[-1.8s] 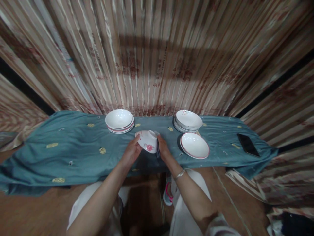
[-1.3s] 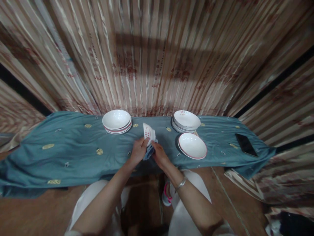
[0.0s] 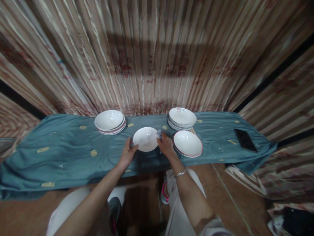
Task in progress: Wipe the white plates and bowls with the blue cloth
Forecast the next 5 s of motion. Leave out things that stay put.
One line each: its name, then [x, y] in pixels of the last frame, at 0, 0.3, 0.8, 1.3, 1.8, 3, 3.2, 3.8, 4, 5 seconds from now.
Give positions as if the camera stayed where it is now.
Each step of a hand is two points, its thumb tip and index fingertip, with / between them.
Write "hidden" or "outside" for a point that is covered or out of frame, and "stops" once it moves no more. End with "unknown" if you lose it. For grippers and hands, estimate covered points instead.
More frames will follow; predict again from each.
white bowl with pink flowers: [146, 139] [146, 139] [144, 141] [147, 139] [150, 140] [153, 140] stops
light blue cloth: [159, 134] [159, 134] [150, 131] [144, 134] [143, 139] [153, 146] [150, 147] [157, 137] [154, 146] [153, 135]
left hand: [138, 144]/[133, 137] [141, 146]/[140, 142] [140, 146]/[139, 141] [141, 144]/[139, 138] [144, 144]/[141, 136] [146, 142]/[145, 135] [146, 142]/[144, 135] [145, 141]/[144, 135] [146, 141]/[144, 135] [147, 145]/[145, 136]
right hand: [158, 138]/[158, 134] [158, 137]/[158, 131] [144, 142]/[146, 133] [143, 142]/[137, 138] [143, 138]/[139, 134] [153, 149]/[147, 150] [148, 145]/[142, 143] [155, 144]/[152, 146] [153, 148]/[150, 151] [153, 134]/[153, 127]

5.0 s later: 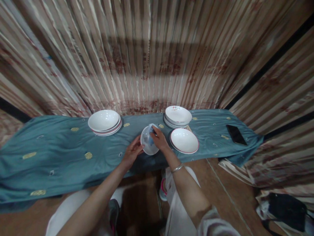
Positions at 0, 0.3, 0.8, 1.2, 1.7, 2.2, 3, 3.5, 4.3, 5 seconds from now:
white bowl with pink flowers: [150, 140] [150, 140] [150, 139] [150, 141] [149, 141] [147, 139] [136, 133] [143, 128] [194, 140] [187, 138]
light blue cloth: [151, 134] [150, 135] [147, 148] [151, 145] [155, 130] [145, 138] [150, 152] [157, 145] [206, 160] [197, 157]
left hand: [145, 145]/[143, 135] [145, 145]/[142, 136] [142, 145]/[141, 137] [143, 145]/[141, 137] [143, 145]/[140, 138] [139, 145]/[137, 139] [129, 140]/[127, 135] [134, 136]/[132, 132] [182, 145]/[182, 142] [175, 143]/[175, 136]
right hand: [150, 133]/[149, 126] [149, 133]/[147, 127] [143, 143]/[141, 146] [150, 148]/[151, 153] [154, 136]/[152, 132] [142, 145]/[139, 139] [148, 143]/[151, 148] [159, 131]/[154, 128] [209, 146]/[203, 139] [197, 146]/[193, 139]

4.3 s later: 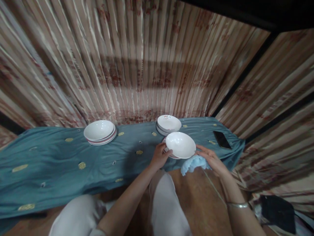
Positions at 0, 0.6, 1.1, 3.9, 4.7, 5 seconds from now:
light blue cloth: [194, 164] [186, 162] [185, 162] [109, 156] [140, 165] [132, 157]
white bowl: [99, 130] [99, 130] [99, 130] [94, 132] [126, 151] [127, 151]
left hand: [172, 151]/[172, 148] [167, 150]/[167, 143] [166, 150]/[163, 141] [92, 144]/[79, 135] [121, 158]/[119, 147] [120, 158]/[120, 146]
right hand: [195, 150]/[191, 145] [186, 151]/[183, 145] [185, 151]/[183, 145] [110, 142]/[113, 134] [137, 148]/[136, 153] [133, 141]/[131, 140]

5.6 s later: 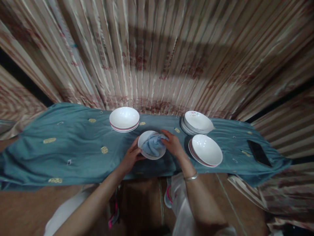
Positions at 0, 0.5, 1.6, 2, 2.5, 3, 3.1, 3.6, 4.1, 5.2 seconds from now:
light blue cloth: [154, 145] [158, 141] [149, 147] [145, 146] [148, 134] [159, 140] [159, 142] [156, 157] [145, 141] [152, 148]
left hand: [144, 149]/[143, 136] [143, 150]/[143, 140] [143, 149]/[141, 136] [143, 149]/[143, 136] [144, 149]/[142, 135] [145, 149]/[143, 135] [146, 148]/[143, 135] [146, 147]/[144, 136] [143, 143]/[145, 137] [149, 147]/[145, 135]
right hand: [161, 140]/[159, 131] [160, 131]/[155, 124] [153, 148]/[147, 145] [147, 152]/[140, 147] [150, 143]/[145, 134] [162, 142]/[159, 141] [163, 144]/[160, 145] [156, 155]/[153, 157] [148, 150]/[142, 138] [155, 151]/[150, 153]

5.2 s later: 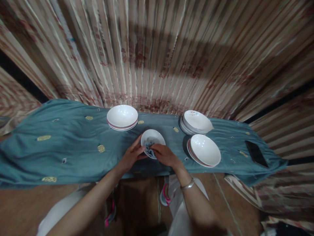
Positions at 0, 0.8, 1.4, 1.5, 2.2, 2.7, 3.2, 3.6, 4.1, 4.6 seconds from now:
light blue cloth: [150, 147] [149, 140] [154, 146] [153, 150] [148, 146] [149, 133] [155, 138] [160, 145] [156, 158] [147, 156]
right hand: [153, 150]/[148, 152] [153, 145]/[148, 139] [156, 147]/[156, 152] [155, 149]/[156, 156] [149, 147]/[142, 140] [151, 142]/[146, 131] [161, 143]/[156, 133] [165, 149]/[161, 148] [158, 157]/[154, 156] [147, 152]/[144, 150]

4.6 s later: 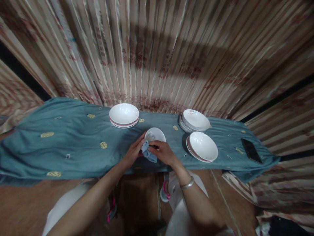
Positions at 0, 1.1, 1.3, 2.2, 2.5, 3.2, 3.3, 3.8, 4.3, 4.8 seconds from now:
light blue cloth: [148, 151] [152, 144] [154, 150] [151, 139] [156, 136] [159, 149] [158, 152] [152, 148] [151, 140] [153, 147]
left hand: [145, 139]/[146, 134] [152, 149]/[148, 134] [151, 148]/[148, 134] [151, 148]/[148, 133] [152, 148]/[149, 133] [152, 147]/[148, 133] [152, 147]/[148, 133] [151, 147]/[148, 133] stops
right hand: [148, 148]/[145, 146] [156, 142]/[155, 142] [154, 148]/[153, 149] [154, 133]/[152, 132] [160, 132]/[159, 131] [165, 147]/[164, 149] [163, 149]/[163, 151] [153, 148]/[147, 147] [153, 144]/[150, 135] [155, 148]/[151, 148]

